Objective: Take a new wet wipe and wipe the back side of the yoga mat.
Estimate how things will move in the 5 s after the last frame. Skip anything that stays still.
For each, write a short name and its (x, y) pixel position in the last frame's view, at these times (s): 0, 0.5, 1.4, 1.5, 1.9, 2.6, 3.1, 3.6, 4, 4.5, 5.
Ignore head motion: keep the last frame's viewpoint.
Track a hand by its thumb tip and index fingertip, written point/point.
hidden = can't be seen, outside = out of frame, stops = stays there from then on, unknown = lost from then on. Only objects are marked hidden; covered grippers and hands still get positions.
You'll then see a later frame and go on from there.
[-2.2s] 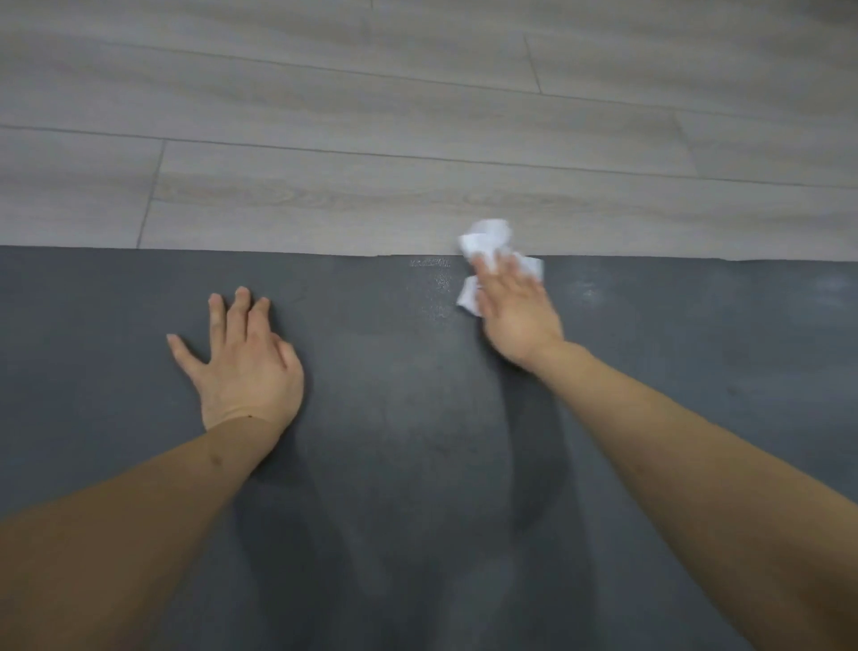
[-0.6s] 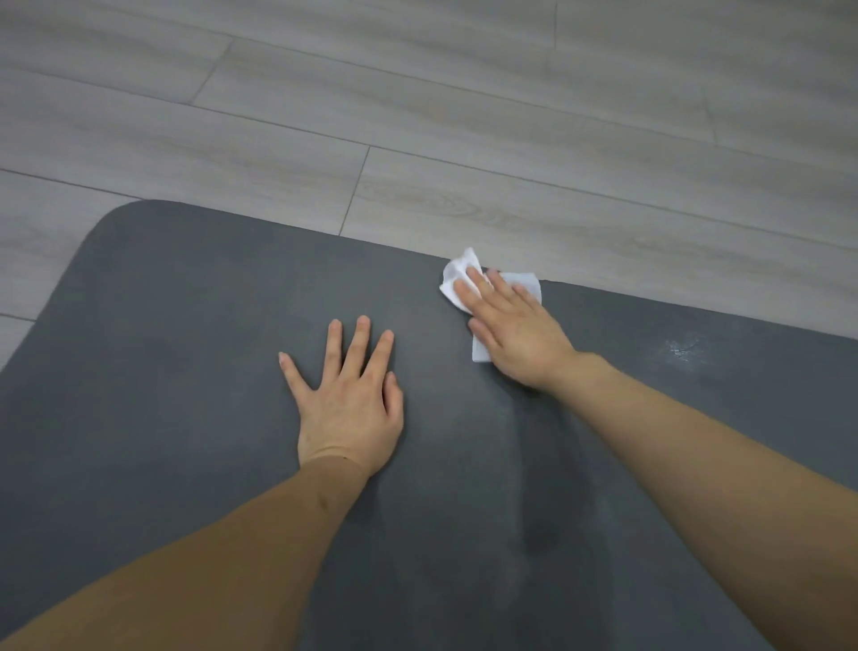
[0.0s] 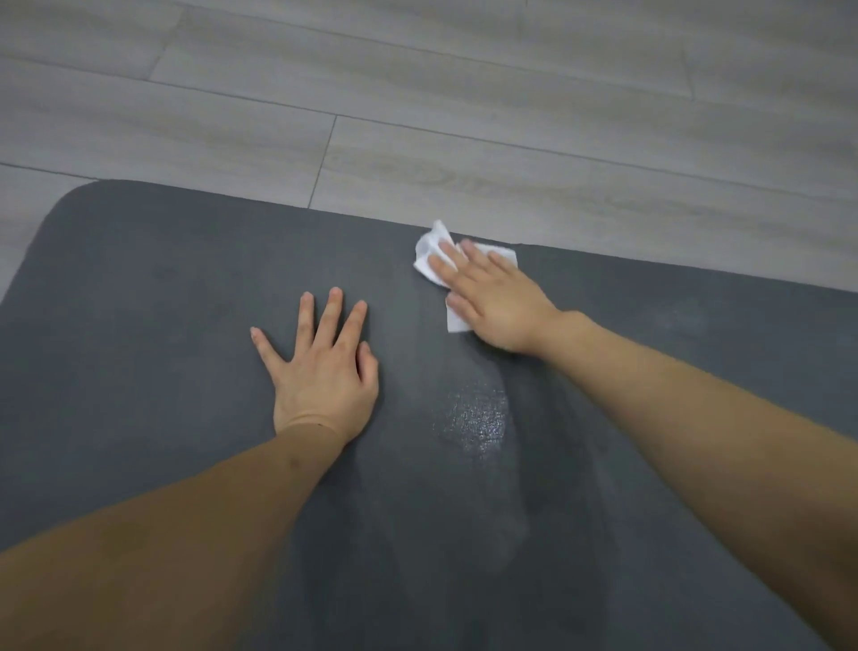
white wet wipe: (463, 273) (467, 409) (664, 320) (575, 353) (681, 355) (730, 394) (541, 582) (532, 565) (433, 274) (434, 449) (437, 571)
left hand: (359, 342)/(356, 301) (360, 345)/(357, 304) (365, 341)/(359, 301) (366, 341)/(358, 301) (367, 343)/(359, 304) (370, 343)/(362, 305) (381, 363)/(365, 320) (358, 522)/(309, 453) (344, 517)/(293, 452) (332, 518)/(296, 451) (337, 523)/(297, 455)
right hand: (455, 294)/(435, 256) (473, 441)/(441, 397) (635, 322)/(646, 287) (549, 375)/(555, 327) (660, 374)/(654, 329) (703, 411)/(706, 365) (534, 622)/(510, 553) (509, 608)/(503, 531) (408, 291)/(409, 252) (406, 478)/(406, 417) (413, 600)/(399, 532)

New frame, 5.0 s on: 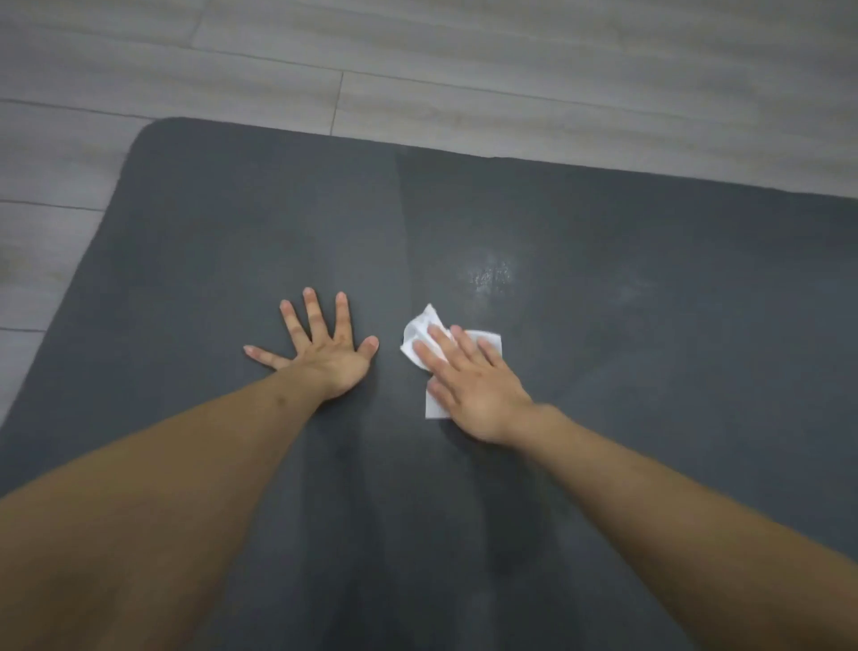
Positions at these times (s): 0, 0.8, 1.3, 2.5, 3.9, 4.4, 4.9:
white wet wipe: (449, 358) (587, 367) (493, 434) (548, 437) (488, 411) (421, 256) (462, 527)
left hand: (376, 335)/(342, 297) (414, 440)/(376, 397) (401, 439)/(378, 396) (403, 440)/(377, 395) (405, 440)/(380, 391) (400, 436)/(374, 389) (384, 447)/(381, 397)
right hand: (434, 376)/(421, 338) (566, 382)/(562, 342) (486, 456)/(469, 413) (537, 469)/(528, 418) (483, 437)/(460, 397) (406, 276)/(394, 245) (451, 572)/(424, 520)

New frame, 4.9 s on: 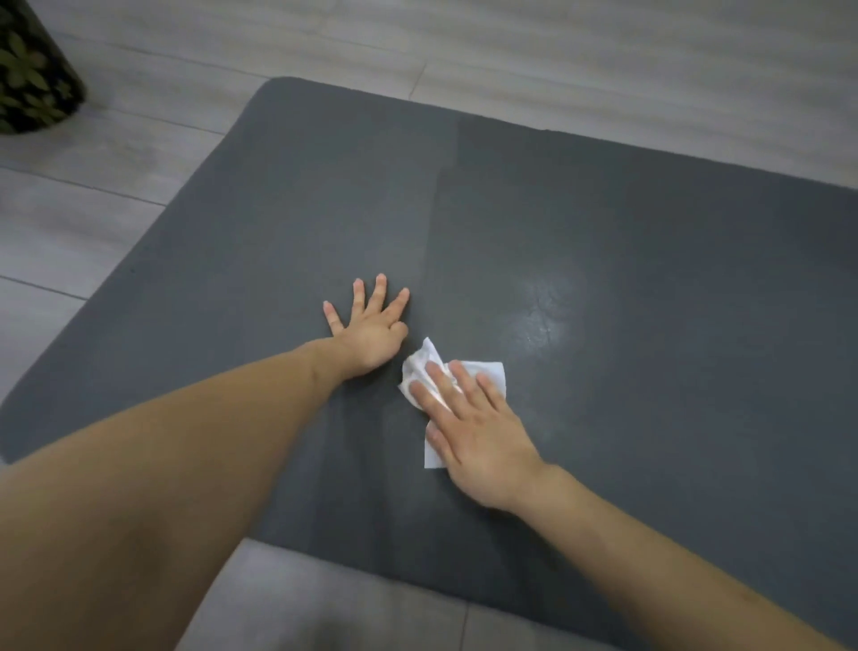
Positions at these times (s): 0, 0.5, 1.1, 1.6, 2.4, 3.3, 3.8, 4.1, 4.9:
white wet wipe: (452, 396) (453, 284) (392, 518) (514, 365) (585, 567) (666, 501) (753, 621) (752, 445) (589, 381)
left hand: (399, 326)/(406, 290) (345, 343)/(350, 310) (334, 346)/(348, 318) (347, 365)/(353, 336) (494, 380)/(505, 356) (560, 399)/(576, 374) (570, 398)/(589, 376) (573, 410)/(594, 386) (425, 382)/(436, 357)
right hand: (434, 427)/(420, 386) (437, 298)/(429, 267) (381, 563)/(363, 510) (491, 384)/(488, 343) (573, 605)/(558, 538) (656, 524)/(636, 469) outside/(715, 580) (730, 453)/(729, 410) (560, 386)/(581, 352)

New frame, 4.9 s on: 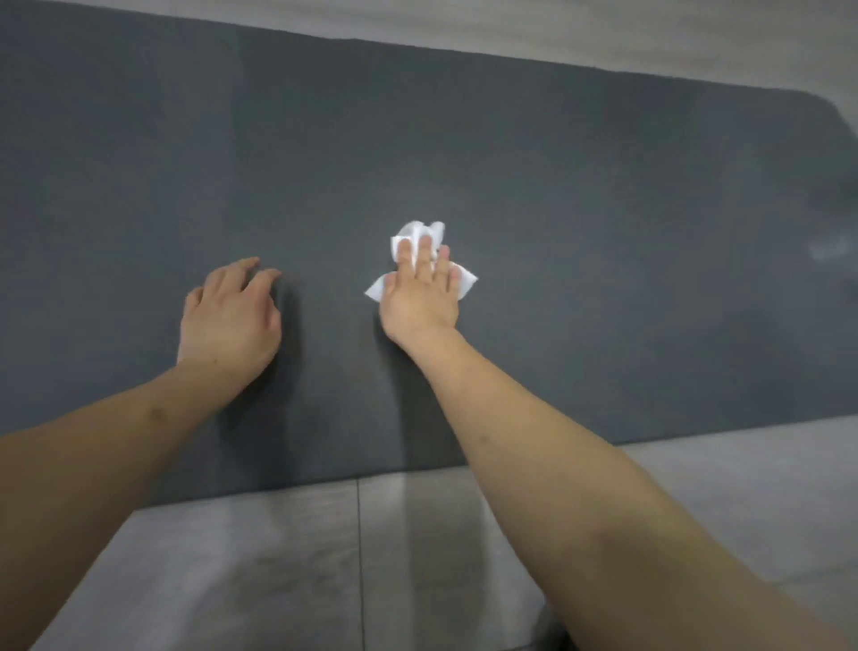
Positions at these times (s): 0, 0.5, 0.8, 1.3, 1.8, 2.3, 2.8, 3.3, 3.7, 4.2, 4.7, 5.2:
white wet wipe: (421, 266) (580, 288) (320, 288) (571, 310) (340, 337) (544, 342) (369, 352) (509, 344) (260, 370) (542, 386) (312, 371) (220, 184)
left hand: (261, 305)/(268, 280) (197, 337)/(202, 304) (182, 337)/(191, 312) (234, 343)/(239, 320) (204, 357)/(208, 329) (286, 358)/(288, 330) (183, 382)/(185, 355) (255, 355)/(260, 331) (149, 386)/(155, 360) (266, 334)/(272, 309) (195, 317)/(205, 290) (105, 162)/(90, 136)
right hand: (396, 276)/(409, 243) (557, 290)/(572, 263) (297, 309)/(304, 267) (548, 314)/(561, 287) (326, 363)/(314, 319) (511, 346)/(536, 314) (348, 384)/(341, 336) (476, 353)/(499, 316) (234, 412)/(226, 361) (517, 400)/(519, 357) (292, 411)/(281, 363) (199, 201)/(194, 168)

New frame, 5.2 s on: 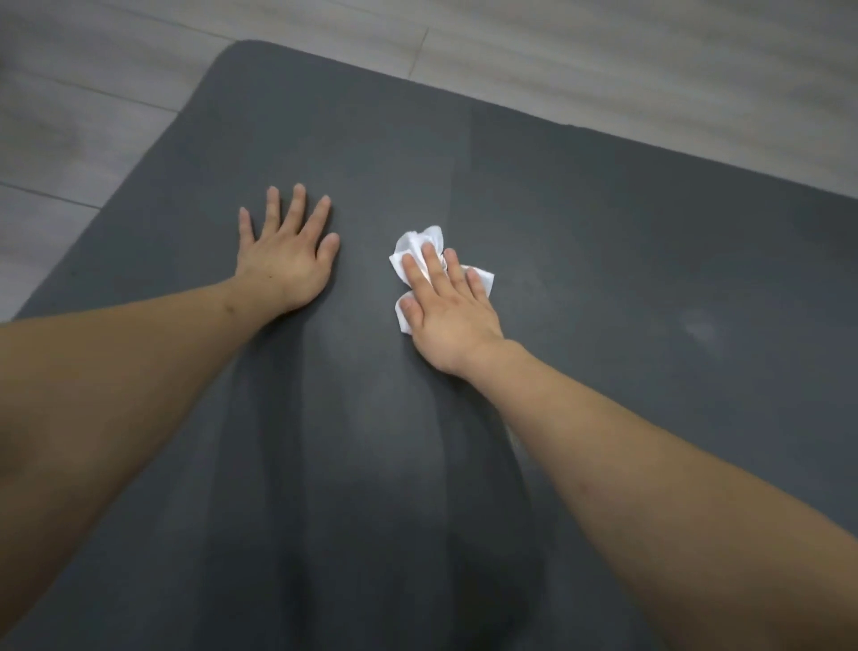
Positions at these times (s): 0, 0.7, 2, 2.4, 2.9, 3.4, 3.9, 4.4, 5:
white wet wipe: (434, 278) (447, 118) (432, 109) (443, 109) (393, 83) (404, 92) (453, 114) (330, 82) (262, 66)
left hand: (331, 233)/(321, 200) (329, 200)/(323, 164) (311, 115)/(314, 95) (310, 113)/(313, 94) (311, 113)/(315, 94) (307, 102)/(313, 89) (213, 110)/(205, 90) (215, 119)/(214, 94) (214, 114)/(216, 95)
right hand: (411, 294)/(411, 254) (424, 124)/(432, 102) (411, 119)/(426, 100) (425, 119)/(438, 91) (367, 85)/(388, 67) (382, 92)/(404, 74) (424, 111)/(453, 96) (309, 88)/(317, 63) (251, 81)/(243, 54)

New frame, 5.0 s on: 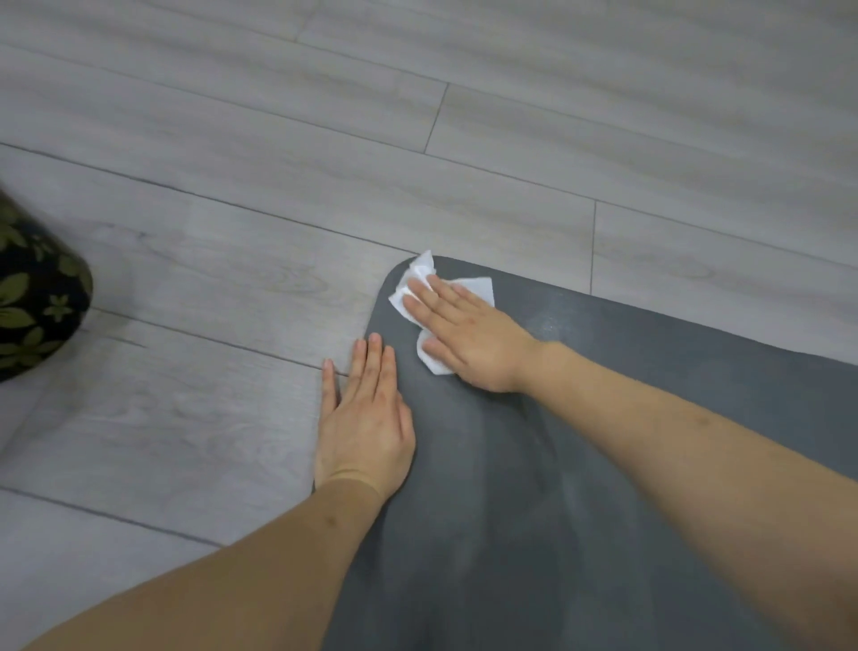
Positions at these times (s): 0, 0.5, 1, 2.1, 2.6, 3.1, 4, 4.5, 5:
white wet wipe: (440, 310) (428, 313) (453, 343) (532, 395) (712, 470) (451, 364) (741, 633) outside (569, 475)
left hand: (394, 393)/(382, 344) (386, 389)/(374, 347) (386, 389)/(376, 346) (379, 390)/(379, 350) (396, 409)/(390, 371) (288, 455)/(295, 409) (442, 627)/(380, 489) outside/(383, 539) outside/(391, 537)
right hand: (429, 334)/(414, 290) (417, 338)/(398, 298) (445, 369)/(424, 327) (504, 419)/(510, 370) (676, 480)/(684, 426) (412, 383)/(432, 333) (699, 622)/(732, 572) (699, 639)/(741, 592) (531, 505)/(544, 440)

